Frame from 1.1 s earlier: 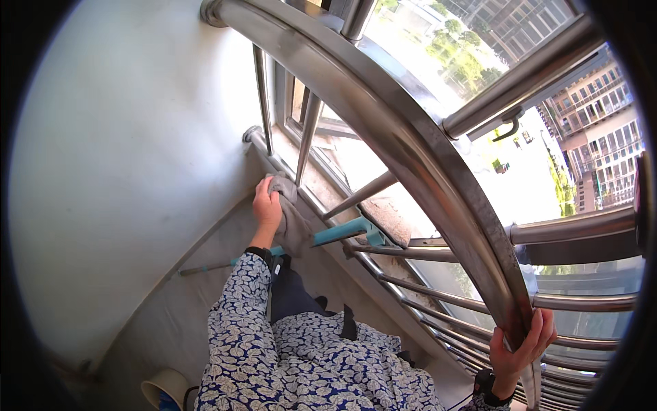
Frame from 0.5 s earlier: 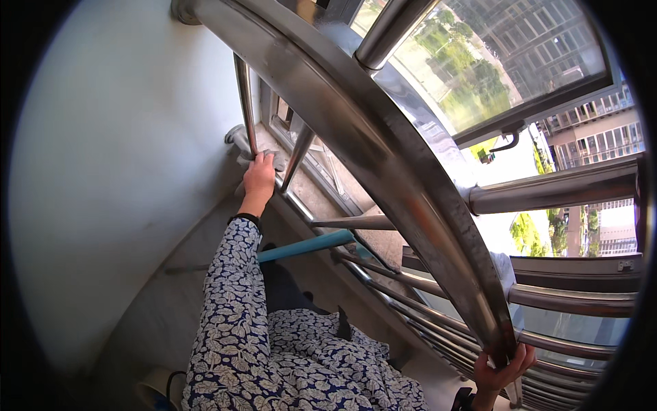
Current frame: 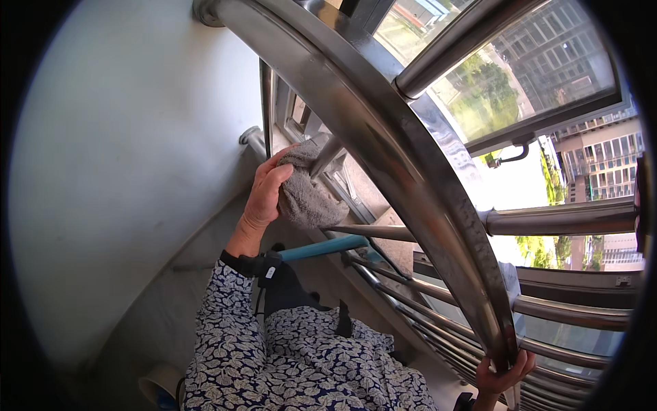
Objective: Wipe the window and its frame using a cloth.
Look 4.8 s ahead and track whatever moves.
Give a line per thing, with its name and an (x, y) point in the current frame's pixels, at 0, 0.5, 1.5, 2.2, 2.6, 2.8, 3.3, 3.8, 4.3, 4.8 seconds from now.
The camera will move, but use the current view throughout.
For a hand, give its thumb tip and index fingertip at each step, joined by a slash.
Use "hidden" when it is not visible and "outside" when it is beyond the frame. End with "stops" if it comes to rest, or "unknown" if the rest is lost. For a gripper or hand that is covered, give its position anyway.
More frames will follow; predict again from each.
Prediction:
gray cleaning cloth: (308, 187) (304, 198) (258, 144) (258, 145) (270, 185) (260, 146) (283, 178) (303, 164) outside hidden
left hand: (290, 166)/(303, 151) (306, 195)/(299, 182) (261, 153)/(257, 140) (270, 153)/(271, 146) (269, 179)/(266, 171) (263, 153)/(261, 146) (289, 182)/(284, 174) (312, 129)/(312, 118) (374, 16)/outside (324, 117)/(327, 106)
right hand: (501, 356)/(525, 348) (503, 353)/(532, 348) (499, 362)/(535, 361) (504, 359)/(537, 359) (503, 363)/(538, 364) (502, 365)/(537, 366) (499, 367)/(535, 370) (501, 362)/(530, 362) (491, 366)/(521, 375) (487, 369)/(523, 371)

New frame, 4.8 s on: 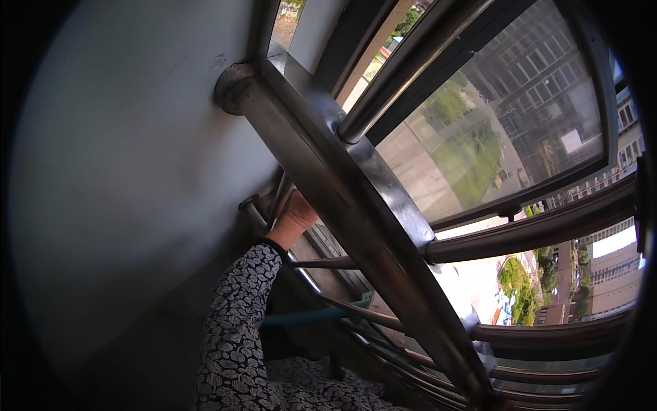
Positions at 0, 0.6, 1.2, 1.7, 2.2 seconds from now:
gray cleaning cloth: hidden hidden (288, 248) (297, 284) (399, 386)
left hand: (326, 196)/(331, 187) (307, 220)/(310, 211) (285, 237)/(285, 225) (263, 254)/(258, 192) (392, 410)/(417, 351)
right hand: (471, 402)/(503, 398) (470, 405)/(499, 404) (451, 398)/(478, 391) (466, 405)/(497, 394) outside

